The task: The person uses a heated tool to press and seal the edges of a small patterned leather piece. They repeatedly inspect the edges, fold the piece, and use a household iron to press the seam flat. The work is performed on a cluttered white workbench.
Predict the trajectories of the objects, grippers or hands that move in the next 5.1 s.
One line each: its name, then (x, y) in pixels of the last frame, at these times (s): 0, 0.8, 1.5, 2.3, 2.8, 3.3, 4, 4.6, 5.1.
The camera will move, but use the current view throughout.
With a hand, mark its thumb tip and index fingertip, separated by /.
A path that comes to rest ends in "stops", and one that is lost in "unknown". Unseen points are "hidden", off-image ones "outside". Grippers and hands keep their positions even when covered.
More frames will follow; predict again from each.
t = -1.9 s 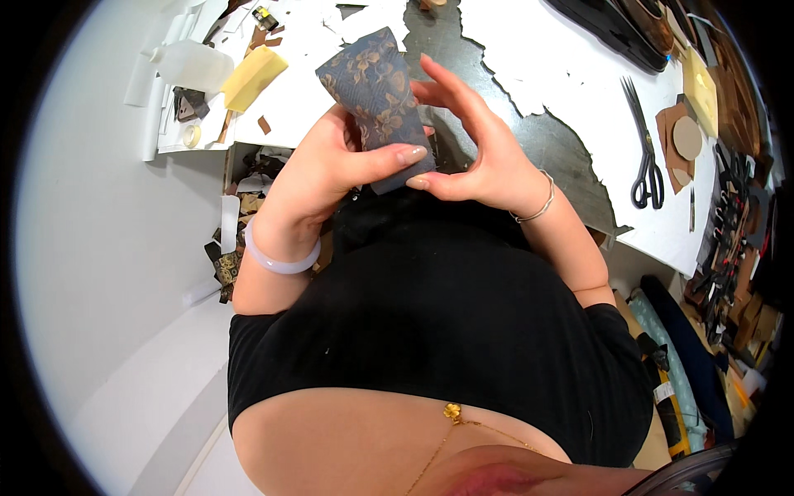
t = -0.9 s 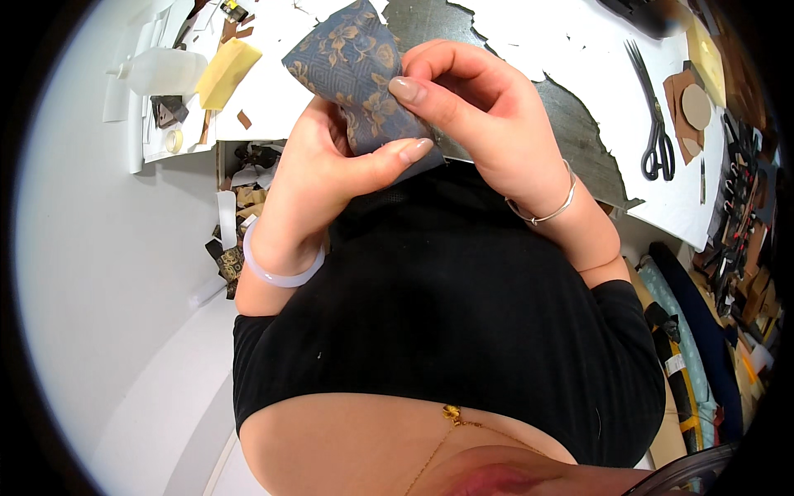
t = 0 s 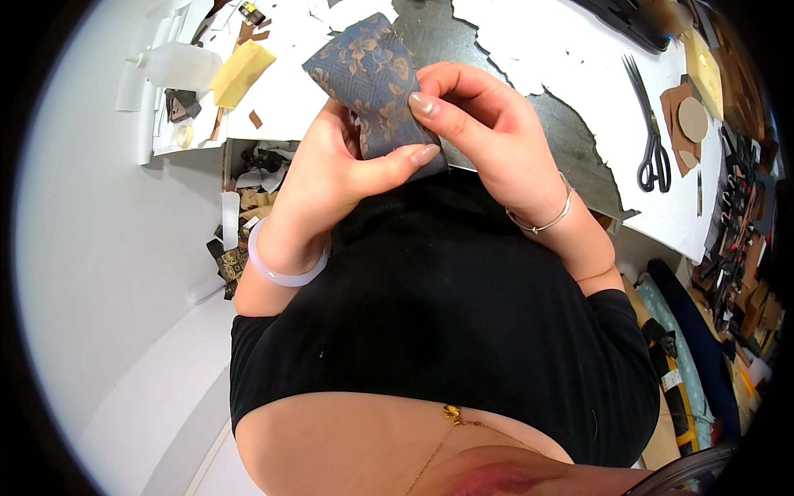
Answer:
blue floral patterned piece: (377, 94) (381, 108) (390, 144) (366, 126) (335, 102) (332, 119) (333, 117) (339, 121) (339, 119)
left hand: (426, 153)/(411, 91) (404, 138)/(351, 47) (396, 129)/(364, 63) (390, 139)/(328, 51) (338, 95)/(347, 67) (286, 79)/(336, 65) (301, 87)/(347, 67) (303, 89)/(352, 73) (303, 89)/(351, 73)
right hand: (418, 109)/(410, 106) (436, 107)/(435, 45) (429, 149)/(425, 65) (450, 59)/(414, 37) (388, 145)/(394, 76) (386, 154)/(394, 135) (389, 163)/(399, 134) (388, 152)/(392, 142) (385, 147)/(399, 138)

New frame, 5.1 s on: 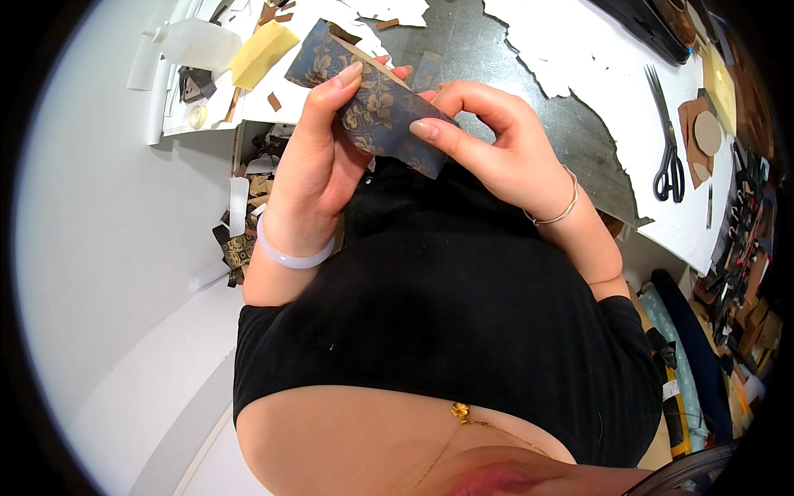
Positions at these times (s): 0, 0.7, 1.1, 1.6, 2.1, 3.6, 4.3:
blue floral patterned piece: (372, 103) (375, 105) (378, 104) (379, 100) (377, 106) (376, 94) (408, 104)
left hand: (337, 68)/(385, 58) (340, 67)/(385, 47) (344, 64)/(389, 48) (347, 67)/(394, 51) (336, 53)/(391, 44) (346, 77)/(413, 54) (429, 151)/(449, 78)
right hand: (420, 135)/(433, 128) (429, 156)/(444, 142) (432, 156)/(454, 146) (430, 143)/(450, 134) (431, 157)/(450, 141) (432, 156)/(466, 56) (449, 213)/(458, 35)

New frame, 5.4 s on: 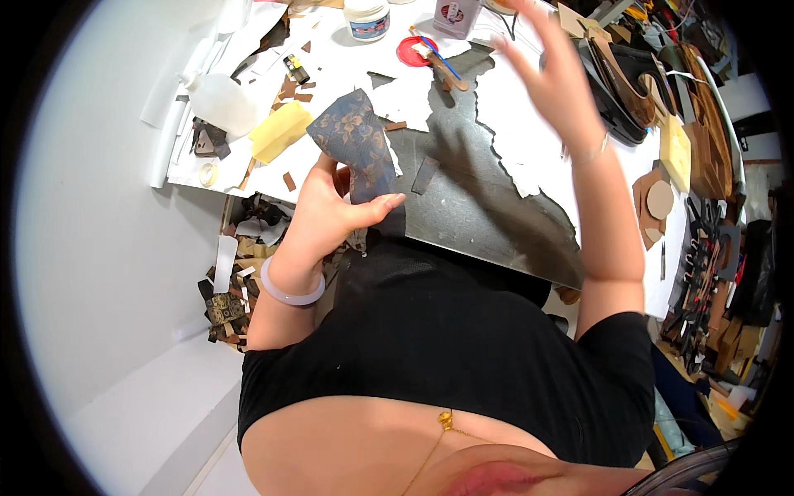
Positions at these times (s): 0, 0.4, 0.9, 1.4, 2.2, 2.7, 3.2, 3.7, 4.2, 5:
blue floral patterned piece: (360, 149) (331, 148) (299, 145) (285, 179) (287, 206) (302, 202) (303, 195) (299, 189) (293, 178) (278, 167)
yellow-handled mini heating iron: hidden outside outside (432, 11) (375, 141) (361, 120) (358, 135) (362, 143) (361, 138) (359, 134)
left hand: (396, 199)/(374, 139) (369, 192)/(338, 136) (334, 172)/(291, 121) (318, 207)/(301, 167) (320, 239)/(295, 201) (330, 244)/(310, 203) (330, 241)/(309, 198) (328, 229)/(304, 190) (327, 218)/(290, 182) (322, 203)/(278, 165)
right hand: (494, 53)/(513, 5) outside outside (461, 6)/outside (401, 131)/(393, 124) (403, 111)/(385, 98) (403, 120)/(378, 112) (406, 130)/(383, 119) stops

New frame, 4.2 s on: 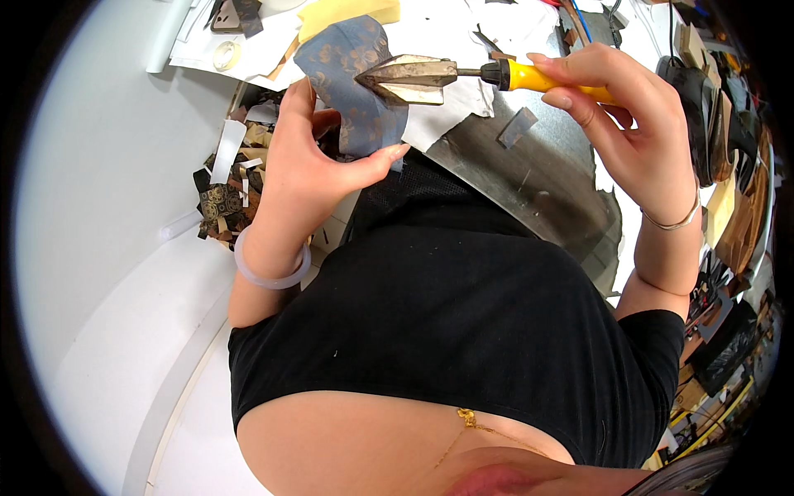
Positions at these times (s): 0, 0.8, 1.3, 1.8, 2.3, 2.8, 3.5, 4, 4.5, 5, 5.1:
blue floral patterned piece: (355, 84) (340, 66) (324, 70) (317, 75) (351, 69) (372, 78) (380, 76) (387, 73) (393, 82) (391, 72) (388, 71)
yellow-handled mini heating iron: (493, 74) (499, 72) (520, 102) (532, 106) (544, 65) (533, 62) (525, 97) (530, 90) (536, 80) stops
left hand: (395, 151)/(345, 86) (395, 132)/(339, 62) (386, 140)/(325, 65) (389, 137)/(340, 71) (404, 143)/(355, 65) (418, 156)/(372, 75) (424, 153)/(392, 84) (426, 162)/(392, 81) (432, 164)/(394, 77) (433, 152)/(390, 65) (434, 150)/(388, 64)
right hand: (561, 93)/(542, 67) (567, 103)/(559, 77) (587, 133)/(587, 97) (589, 137)/(599, 101) (607, 104)/(609, 72) (605, 97)/(594, 64) (597, 122)/(583, 89) (603, 114)/(590, 84) (610, 110)/(594, 78) (610, 118)/(604, 85) (611, 122)/(604, 90)

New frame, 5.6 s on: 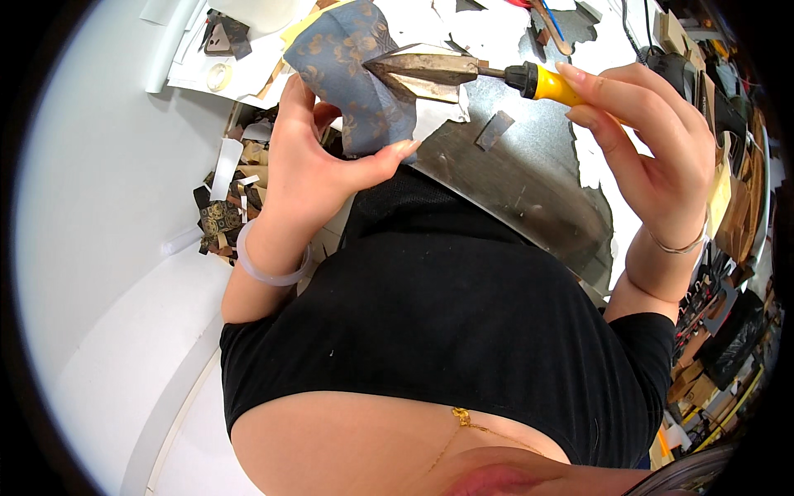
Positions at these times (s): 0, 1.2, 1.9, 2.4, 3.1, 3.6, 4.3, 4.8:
blue floral patterned piece: (354, 77) (345, 85) (378, 64) (399, 64) (463, 105) (491, 144) (500, 155) (534, 178)
yellow-handled mini heating iron: (517, 78) (568, 66) hidden outside hidden hidden hidden hidden
left hand: (403, 146)/(356, 73) (401, 160)/(355, 72) (418, 118)/(380, 44) (438, 136)/(405, 49) (470, 200)/(457, 100) (477, 226)/(475, 108) (498, 231)/(496, 147) (517, 248)/(512, 159)
right hand: (586, 111)/(573, 79) (626, 102)/(624, 74) unknown

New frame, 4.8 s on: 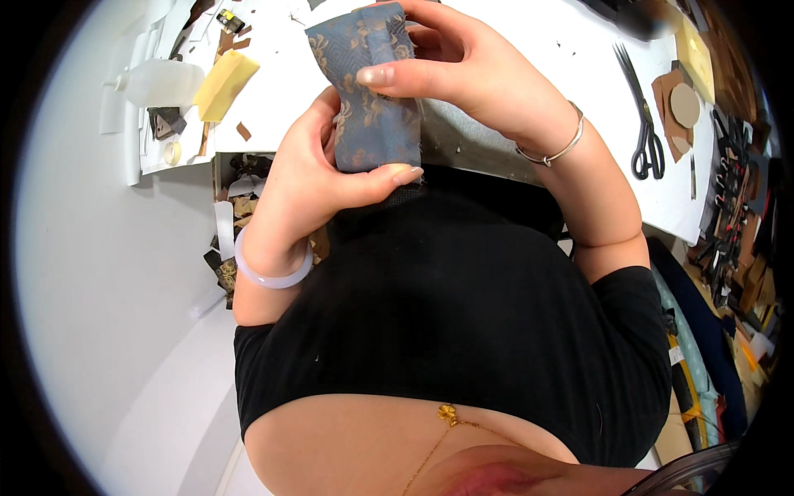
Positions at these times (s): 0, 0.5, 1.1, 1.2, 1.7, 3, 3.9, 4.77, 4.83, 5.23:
blue floral patterned piece: (371, 91) (357, 73) (341, 73) (344, 68) (371, 39) (348, 81) (388, 95) (395, 92) (397, 92) (410, 94)
black and copper household iron: (645, 6) (645, 6) outside outside (572, 35) (556, 99) (563, 52) (549, 70) (549, 68) (547, 60)
left hand: (412, 171)/(383, 94) (394, 150)/(374, 73) (379, 132)/(359, 71) (389, 125)/(357, 63) (424, 100)/(348, 35) (405, 153)/(342, 65) (426, 163)/(361, 75) (429, 175)/(372, 67) (429, 175)/(365, 66) (435, 162)/(370, 51)
right hand: (397, 65)/(354, 24) (354, 77)/(355, 23) unknown

